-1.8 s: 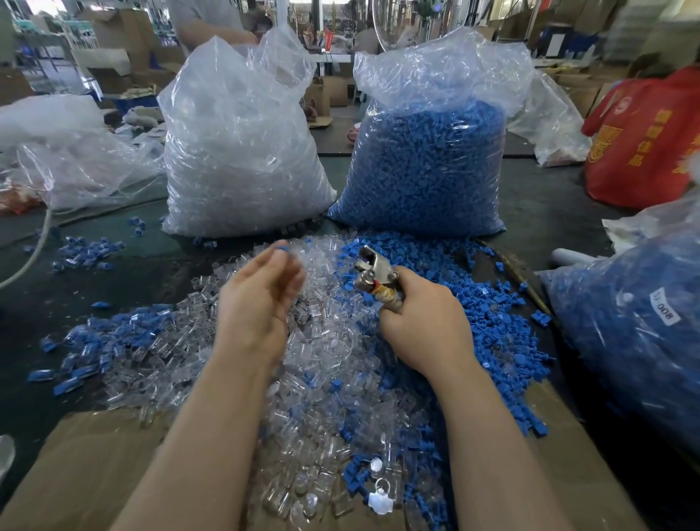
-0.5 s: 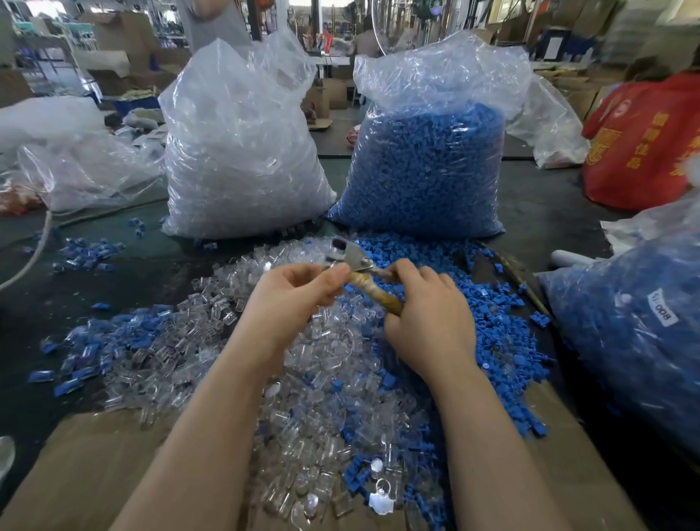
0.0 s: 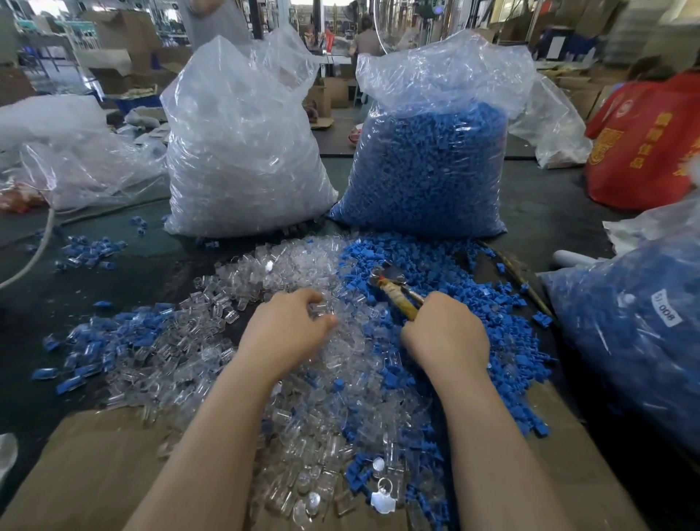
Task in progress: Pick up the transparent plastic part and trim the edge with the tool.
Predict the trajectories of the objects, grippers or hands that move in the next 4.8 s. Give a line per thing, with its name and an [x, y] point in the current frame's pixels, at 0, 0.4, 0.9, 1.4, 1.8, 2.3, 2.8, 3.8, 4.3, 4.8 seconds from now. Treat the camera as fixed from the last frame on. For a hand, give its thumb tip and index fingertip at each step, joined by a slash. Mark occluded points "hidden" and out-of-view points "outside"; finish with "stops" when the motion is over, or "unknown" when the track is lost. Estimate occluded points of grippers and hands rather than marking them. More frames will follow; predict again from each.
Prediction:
pliers with yellow taped handle: [397, 293] [390, 279] [361, 266] [369, 256] [375, 252] [377, 250] [400, 238] [376, 244] stops
small clear plastic part with blue insert: hidden hidden hidden hidden hidden hidden [343, 280] [346, 281] [356, 276] [357, 274]
left hand: [338, 315]/[325, 294] [319, 312]/[325, 312] [345, 288]/[353, 282] [346, 288]/[359, 287] [323, 314]/[322, 298] [330, 308]/[331, 315] [352, 289]/[348, 273] [372, 288]/[347, 268] [357, 291]/[353, 276] [357, 284]/[354, 271]
right hand: [414, 324]/[428, 325] [407, 306]/[413, 310] [362, 297]/[371, 304] [359, 292]/[360, 295] [371, 288]/[373, 292] [371, 286]/[375, 292] [375, 270]/[375, 274] [361, 278]/[367, 284] stops

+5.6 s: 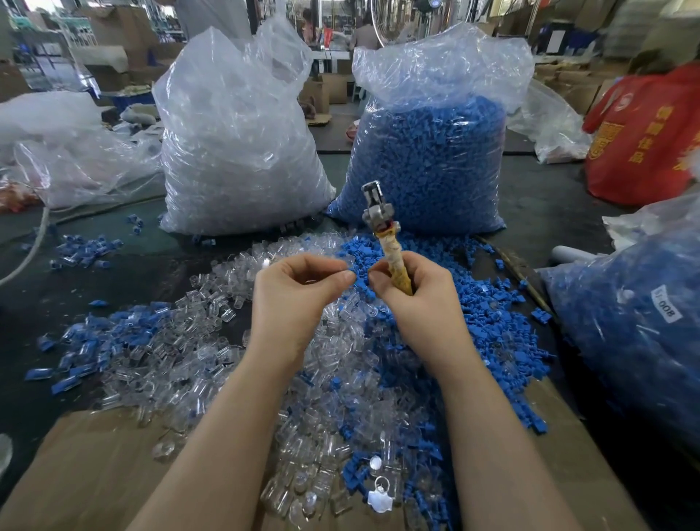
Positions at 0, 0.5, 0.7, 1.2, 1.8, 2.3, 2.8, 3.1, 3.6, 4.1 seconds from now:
pliers with yellow taped handle: [387, 238] [379, 241] [378, 241] [369, 275] [366, 279] [366, 281] [384, 274] [397, 281] [395, 295] [396, 297]
small clear plastic part with blue insert: [351, 269] [360, 271] [360, 271] [330, 253] [327, 253] [328, 255] [227, 257] hidden hidden hidden
left hand: [353, 277]/[346, 269] [359, 279]/[352, 270] [360, 278]/[353, 270] [328, 261]/[322, 252] [326, 258]/[318, 251] [328, 263]/[320, 253] [224, 254]/[229, 252] [133, 290]/[157, 275] [306, 312]/[306, 291] [302, 315]/[308, 304]
right hand: [370, 272]/[374, 281] [364, 273]/[371, 283] [364, 273]/[369, 283] [364, 311]/[374, 305] [363, 319]/[374, 305] [388, 321]/[380, 311] [399, 296]/[397, 284] [416, 303]/[424, 302] [415, 319]/[425, 308] [416, 323]/[425, 313]

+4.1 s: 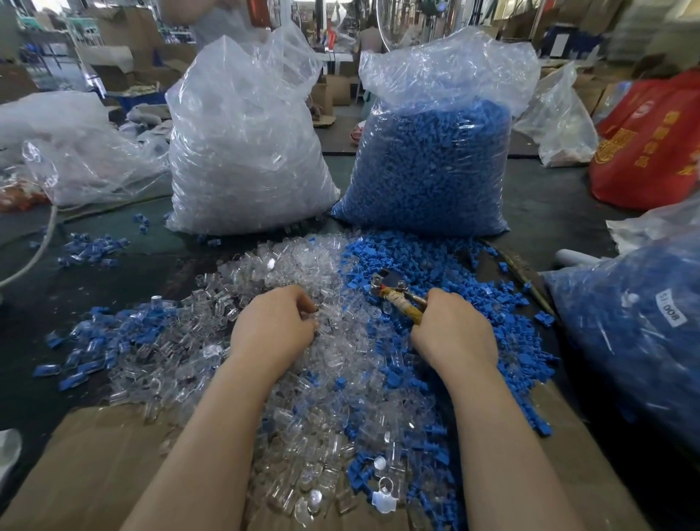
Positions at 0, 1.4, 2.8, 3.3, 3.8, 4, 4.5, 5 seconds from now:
pliers with yellow taped handle: [399, 298] [390, 251] [384, 243] [380, 246] [380, 247] [387, 257] [371, 279] [369, 282]
small clear plastic part with blue insert: hidden [353, 288] [359, 275] [357, 270] [352, 262] [340, 258] [334, 253] [334, 254]
left hand: [306, 314]/[312, 304] [363, 301]/[358, 279] [358, 282]/[357, 268] [359, 279]/[353, 265] [353, 275]/[347, 261] [344, 268]/[334, 254] [336, 263]/[328, 246] [334, 264]/[329, 246]
right hand: [419, 324]/[428, 314] [378, 276]/[385, 288] [365, 276]/[364, 274] [364, 272]/[368, 283] [365, 276]/[367, 284] [373, 293]/[375, 291] [367, 319]/[373, 307] [371, 320]/[373, 309]

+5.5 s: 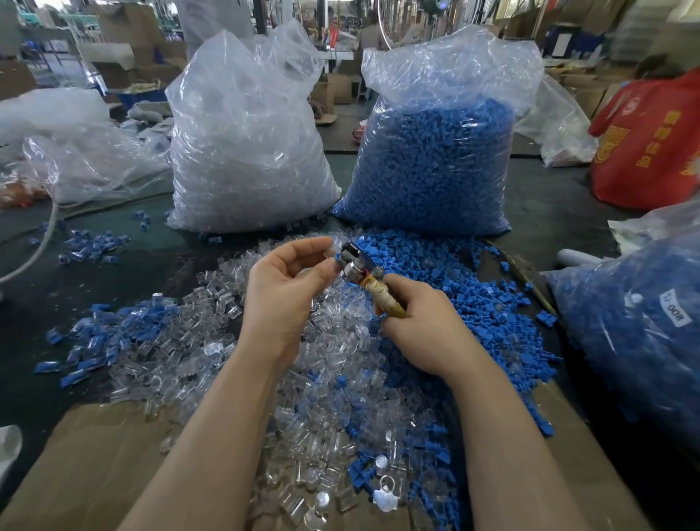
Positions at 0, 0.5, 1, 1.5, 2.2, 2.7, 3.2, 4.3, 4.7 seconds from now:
pliers with yellow taped handle: [372, 282] [391, 275] [410, 285] [400, 297] [398, 295] [401, 261] [412, 239] [393, 243] [388, 244]
small clear plastic part with blue insert: [337, 252] [222, 253] hidden hidden hidden hidden hidden hidden hidden
small clear plastic part with blue insert: hidden hidden hidden hidden hidden [344, 284] [349, 276] [365, 272] [363, 272]
left hand: [339, 263]/[333, 244] [221, 249]/[230, 248] [141, 284]/[159, 274] [333, 316]/[332, 297] [345, 302]/[335, 301] [353, 299]/[340, 278] [360, 293]/[350, 270] [363, 282]/[365, 266] [362, 285]/[362, 264]
right hand: [388, 322]/[380, 313] [402, 292]/[400, 279] [431, 310]/[436, 309] [421, 321]/[425, 315] [418, 321]/[425, 317] [402, 289]/[404, 284] [385, 268]/[389, 264] [370, 272]/[380, 269] [368, 275]/[375, 270]

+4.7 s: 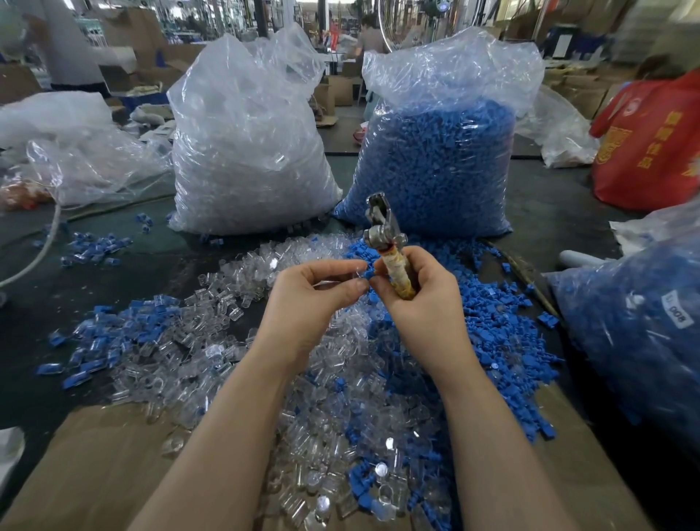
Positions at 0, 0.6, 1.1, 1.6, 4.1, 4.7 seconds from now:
pliers with yellow taped handle: [389, 246] [396, 242] [392, 247] [394, 251] [418, 300] [412, 300]
small clear plastic part with blue insert: [364, 274] [365, 265] [367, 269] [349, 253] hidden hidden
left hand: [364, 287]/[364, 265] [367, 280]/[365, 260] [366, 282]/[366, 263] [351, 266]/[345, 248] [183, 257]/[194, 253] [311, 314]/[316, 313]
right hand: [369, 277]/[376, 272] [373, 268]/[375, 274] [372, 272]/[375, 279] [374, 280]/[377, 279] [433, 322]/[445, 317] [427, 319]/[442, 314]

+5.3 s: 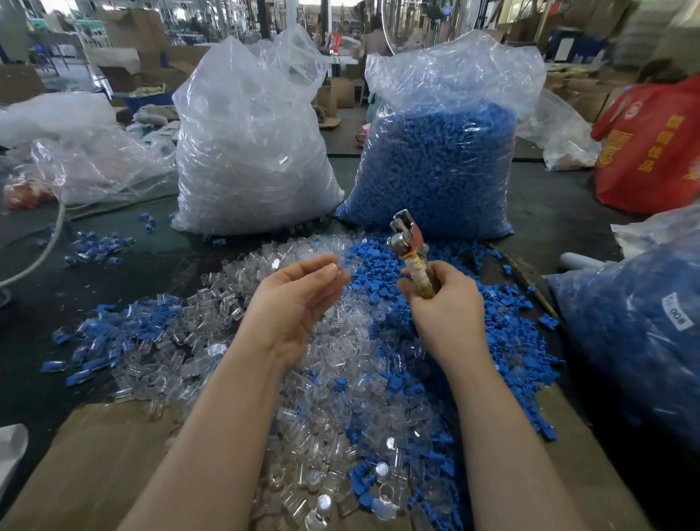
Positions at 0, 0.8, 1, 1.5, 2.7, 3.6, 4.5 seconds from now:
pliers with yellow taped handle: [413, 254] [409, 244] [401, 246] [392, 251] [392, 249] [394, 252] [386, 254]
small clear plastic part with blue insert: [340, 264] [354, 264] [360, 267] [369, 271] [365, 266] [355, 257] [368, 272]
left hand: [336, 273]/[335, 262] [357, 276]/[353, 257] [367, 281]/[364, 261] [367, 281]/[370, 260] [364, 277]/[359, 258] [356, 267]/[349, 252] [367, 280]/[366, 262]
right hand: [401, 277]/[405, 279] [382, 266]/[387, 276] [378, 268]/[384, 278] [374, 272]/[385, 283] [371, 270]/[377, 281] [378, 273]/[385, 285] [370, 275]/[376, 282]

